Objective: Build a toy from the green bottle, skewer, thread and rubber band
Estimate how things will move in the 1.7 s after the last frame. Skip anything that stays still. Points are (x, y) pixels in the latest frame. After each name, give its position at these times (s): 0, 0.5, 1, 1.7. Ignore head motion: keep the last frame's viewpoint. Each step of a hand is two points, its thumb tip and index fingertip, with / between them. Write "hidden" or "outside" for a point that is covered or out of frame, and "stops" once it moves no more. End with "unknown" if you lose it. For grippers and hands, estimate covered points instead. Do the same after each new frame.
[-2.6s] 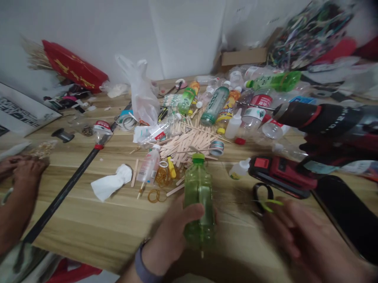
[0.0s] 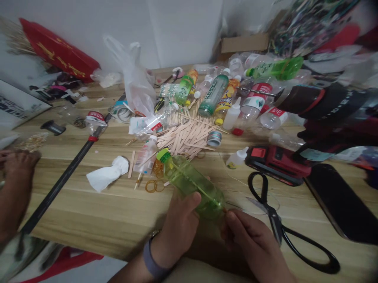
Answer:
right hand: (224, 209)/(224, 239) (224, 211)/(218, 230) (219, 213)/(217, 226) (220, 208)/(210, 239)

